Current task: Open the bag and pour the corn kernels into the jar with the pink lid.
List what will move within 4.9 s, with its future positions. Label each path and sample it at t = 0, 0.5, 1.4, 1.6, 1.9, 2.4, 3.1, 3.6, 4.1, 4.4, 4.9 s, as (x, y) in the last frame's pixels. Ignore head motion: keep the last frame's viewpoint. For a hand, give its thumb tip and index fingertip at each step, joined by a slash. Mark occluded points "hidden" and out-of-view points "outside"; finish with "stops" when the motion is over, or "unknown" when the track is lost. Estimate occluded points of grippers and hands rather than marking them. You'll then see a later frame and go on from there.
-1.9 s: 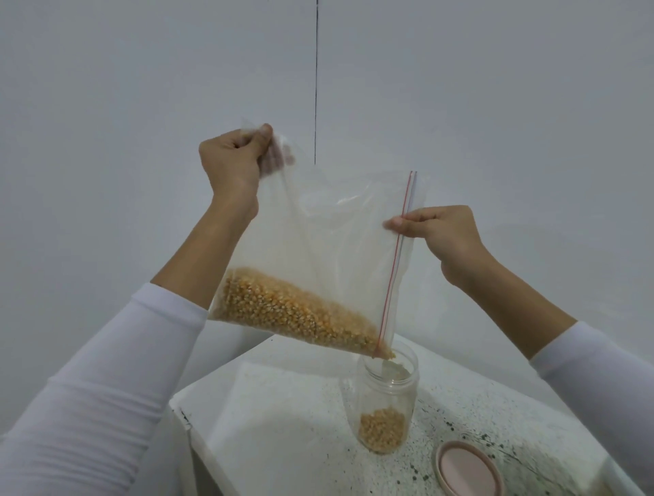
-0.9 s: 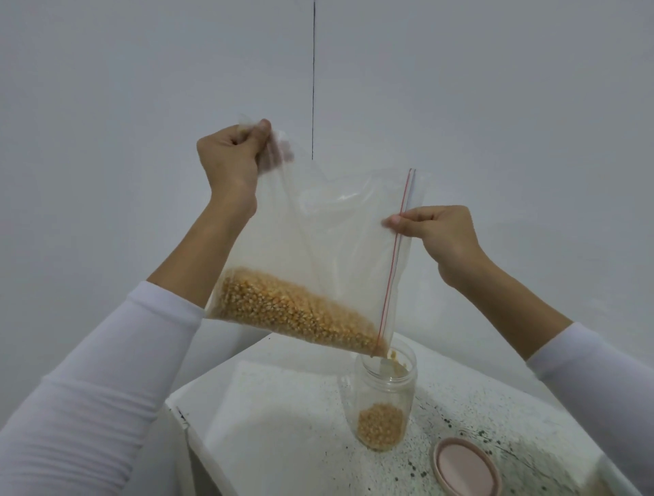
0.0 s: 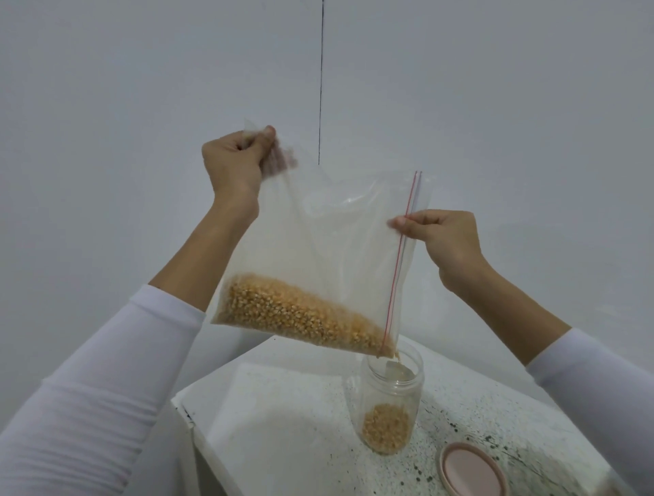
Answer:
left hand: (274, 136)/(277, 154) (282, 138)/(284, 156) (279, 122)/(272, 155) (287, 127)/(264, 160) (286, 130)/(268, 166) (277, 124)/(266, 160) (273, 125)/(254, 154) (283, 123)/(272, 159) (283, 128)/(269, 158) (287, 126)/(282, 160) (294, 130)/(278, 159)

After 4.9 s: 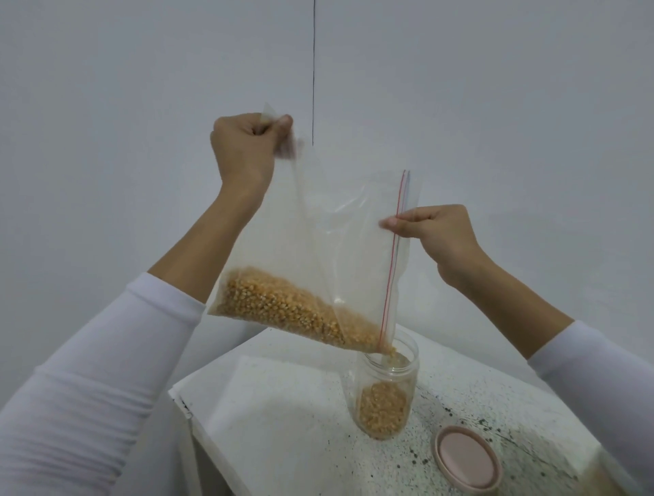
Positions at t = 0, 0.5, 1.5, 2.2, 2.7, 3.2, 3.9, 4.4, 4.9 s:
left hand: (286, 115)/(270, 145) (279, 114)/(270, 142) (285, 121)/(279, 142) (283, 111)/(278, 144) (287, 123)/(287, 146) (274, 113)/(270, 141) (274, 111)/(281, 133) (279, 113)/(286, 136) (287, 120)/(290, 146)
right hand: (383, 216)/(386, 215) (385, 214)/(387, 212) (377, 215)/(379, 213) (385, 213)/(389, 211) (388, 219)/(393, 218) (385, 215)/(388, 214) (391, 212)/(393, 212) (401, 212)/(402, 214) (392, 223)/(395, 223)

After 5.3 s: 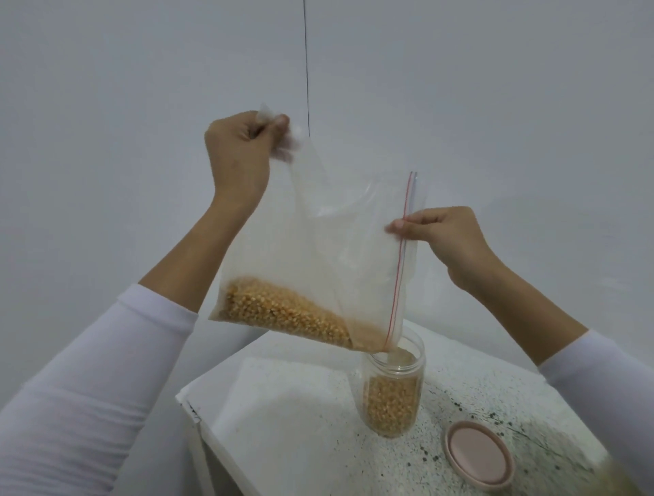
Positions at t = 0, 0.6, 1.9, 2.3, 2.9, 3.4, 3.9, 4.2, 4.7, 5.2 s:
left hand: (281, 116)/(289, 131) (281, 129)/(290, 145) (267, 108)/(277, 126) (262, 116)/(267, 143) (277, 133)/(280, 149) (285, 130)/(286, 150) (293, 128)/(292, 150) (294, 129)/(293, 151) (291, 127)/(288, 151) (280, 112)/(272, 139)
right hand: (393, 218)/(393, 217) (389, 223)/(390, 223) (394, 214)/(397, 214) (398, 215)/(399, 215) (404, 214)/(405, 215) (406, 213)/(406, 218) (406, 215)/(407, 220) (410, 213)/(411, 218) (409, 213)/(410, 220) (411, 206)/(412, 212)

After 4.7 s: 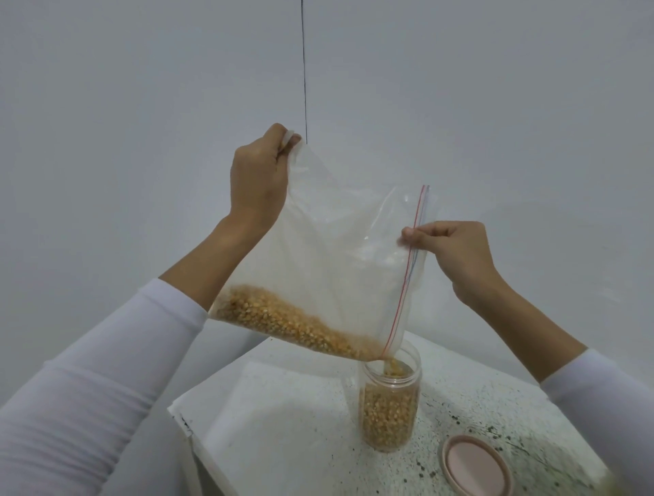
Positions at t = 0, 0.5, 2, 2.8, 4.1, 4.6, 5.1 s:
left hand: (286, 138)/(282, 162) (274, 124)/(266, 150) (303, 124)/(292, 153) (313, 127)/(299, 151) (310, 135)/(295, 158) (307, 139)/(295, 160) (306, 139)/(293, 160)
right hand: (403, 224)/(404, 231) (405, 217)/(406, 224) (418, 225)/(418, 231) (419, 234)/(418, 239) (417, 232)/(417, 237) (418, 233)/(418, 237) (421, 230)/(421, 234)

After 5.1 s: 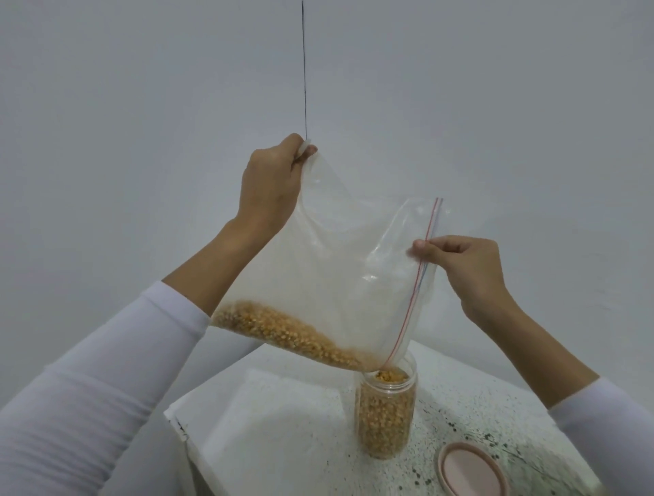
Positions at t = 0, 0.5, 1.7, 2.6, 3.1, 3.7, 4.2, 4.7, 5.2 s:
clear zip bag of corn kernels: (327, 272) (328, 267) (330, 266) (308, 266) (304, 267) (315, 265) (323, 268) (321, 269) (312, 266)
left hand: (303, 147)/(290, 167) (298, 136)/(290, 158) (295, 130)/(293, 144) (261, 133)/(257, 159) (255, 141)/(251, 168) (275, 133)/(269, 160) (305, 135)/(295, 157) (302, 136)/(290, 163) (284, 130)/(273, 156)
right hand: (415, 237)/(416, 241) (421, 234)/(421, 239) (427, 235)/(427, 241) (397, 226)/(397, 233) (390, 225)/(391, 230) (405, 228)/(405, 232) (405, 234)/(406, 238) (401, 233)/(403, 236) (394, 230)/(396, 234)

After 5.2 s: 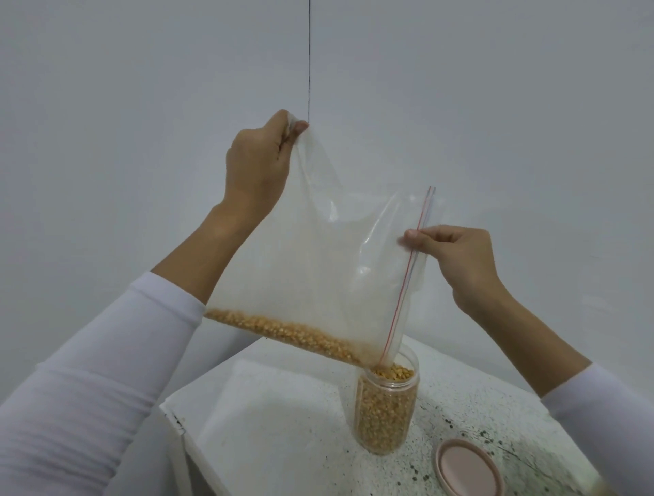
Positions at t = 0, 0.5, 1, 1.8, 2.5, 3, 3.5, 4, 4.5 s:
clear zip bag of corn kernels: (321, 262) (322, 263) (328, 264) (332, 258) (334, 260) (329, 261) (324, 264) (331, 255) (336, 256)
left hand: (297, 121)/(284, 147) (305, 125)/(289, 151) (320, 133)/(304, 155) (332, 123)/(314, 151) (340, 119)/(321, 144) (333, 120)/(313, 144) (330, 123)/(309, 147) (335, 112)/(316, 137) (347, 113)/(326, 140)
right hand: (405, 228)/(406, 231) (404, 231)/(405, 232) (409, 232)/(410, 232) (410, 233)/(411, 232) (413, 236)/(414, 236) (413, 238)/(414, 239) (411, 237)/(411, 238) (421, 233)/(423, 235) (424, 235)/(424, 236)

